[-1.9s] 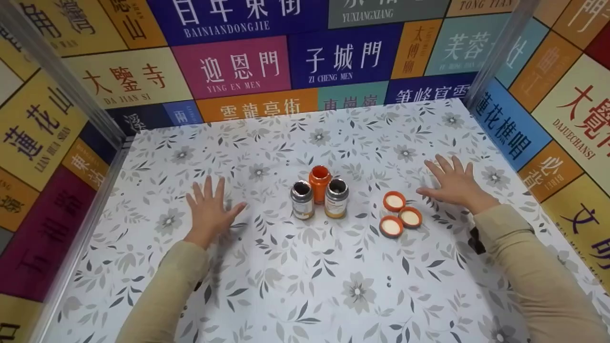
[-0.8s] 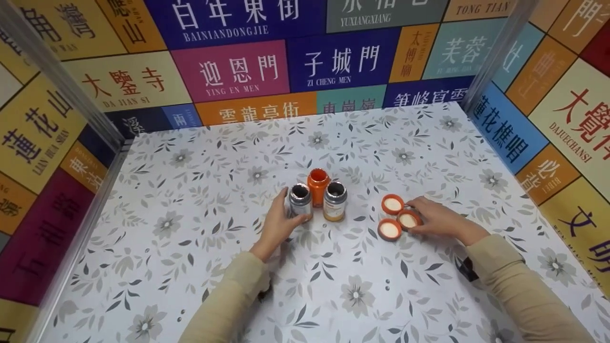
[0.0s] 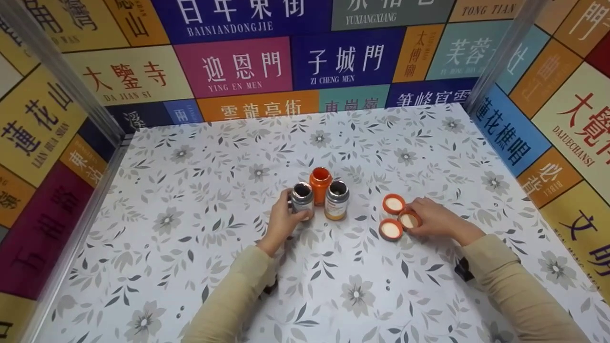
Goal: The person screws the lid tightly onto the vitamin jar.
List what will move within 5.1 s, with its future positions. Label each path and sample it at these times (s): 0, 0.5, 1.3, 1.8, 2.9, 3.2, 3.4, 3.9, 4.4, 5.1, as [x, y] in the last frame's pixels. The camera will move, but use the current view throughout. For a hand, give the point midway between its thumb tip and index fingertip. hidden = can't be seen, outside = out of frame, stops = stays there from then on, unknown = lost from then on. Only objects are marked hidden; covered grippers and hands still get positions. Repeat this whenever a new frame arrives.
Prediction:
silver vitamin jar: [302, 202] [304, 207] [317, 222] [324, 228] [327, 225] [326, 225] [324, 226] [324, 230] stops
gray jar lid with orange inside: [410, 220] [409, 216] [394, 210] [379, 216] [348, 212] [339, 212] [333, 215] stops
left hand: [310, 196] [312, 202] [326, 217] [333, 223] stops
right hand: [413, 216] [414, 212] [395, 208] [382, 211] [350, 207] [341, 208] [335, 211] [329, 213] [328, 215] [335, 208]

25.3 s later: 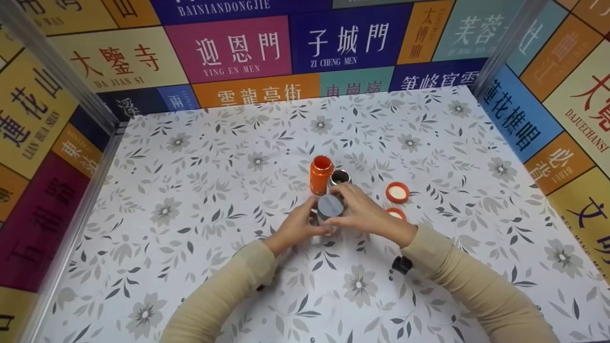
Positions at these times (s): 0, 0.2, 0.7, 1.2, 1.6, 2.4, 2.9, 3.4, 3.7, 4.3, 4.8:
silver vitamin jar: [327, 225] [328, 224] [328, 224] [328, 224] [327, 223] [317, 214] [293, 199] [282, 190] stops
gray jar lid with orange inside: [330, 207] [330, 207] [330, 207] [331, 207] [331, 208] [316, 198] [291, 182] [278, 173] stops
left hand: [336, 212] [337, 212] [337, 212] [337, 211] [338, 210] [324, 203] [300, 189] [288, 179] [282, 174] [309, 168] [334, 188]
right hand: [333, 203] [338, 200] [339, 201] [337, 202] [337, 204] [374, 191] [397, 203] [396, 213] stops

